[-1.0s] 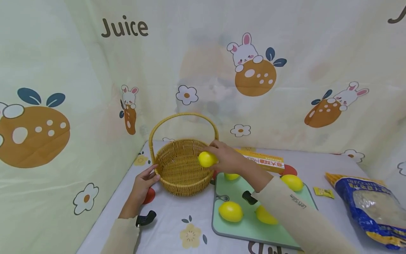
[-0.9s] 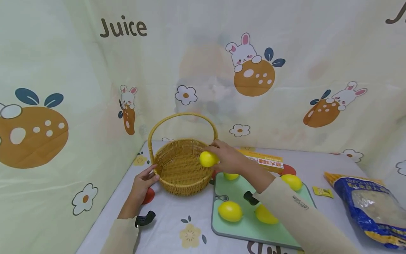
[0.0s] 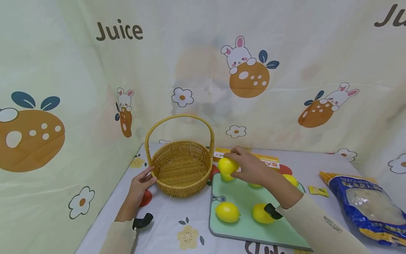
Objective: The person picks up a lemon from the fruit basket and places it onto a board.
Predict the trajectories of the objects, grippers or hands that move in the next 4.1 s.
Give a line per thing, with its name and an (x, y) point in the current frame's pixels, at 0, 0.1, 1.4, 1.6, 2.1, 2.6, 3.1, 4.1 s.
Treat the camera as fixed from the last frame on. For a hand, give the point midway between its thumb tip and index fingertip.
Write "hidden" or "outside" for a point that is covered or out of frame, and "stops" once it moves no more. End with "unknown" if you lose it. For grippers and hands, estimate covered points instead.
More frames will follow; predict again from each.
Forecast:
yellow lemon: (228, 166) (230, 166) (262, 182) (266, 184) (277, 194) (284, 201) (292, 207) (298, 216)
right hand: (233, 165) (236, 166) (265, 181) (269, 183) (279, 192) (284, 200) (293, 205) (298, 216)

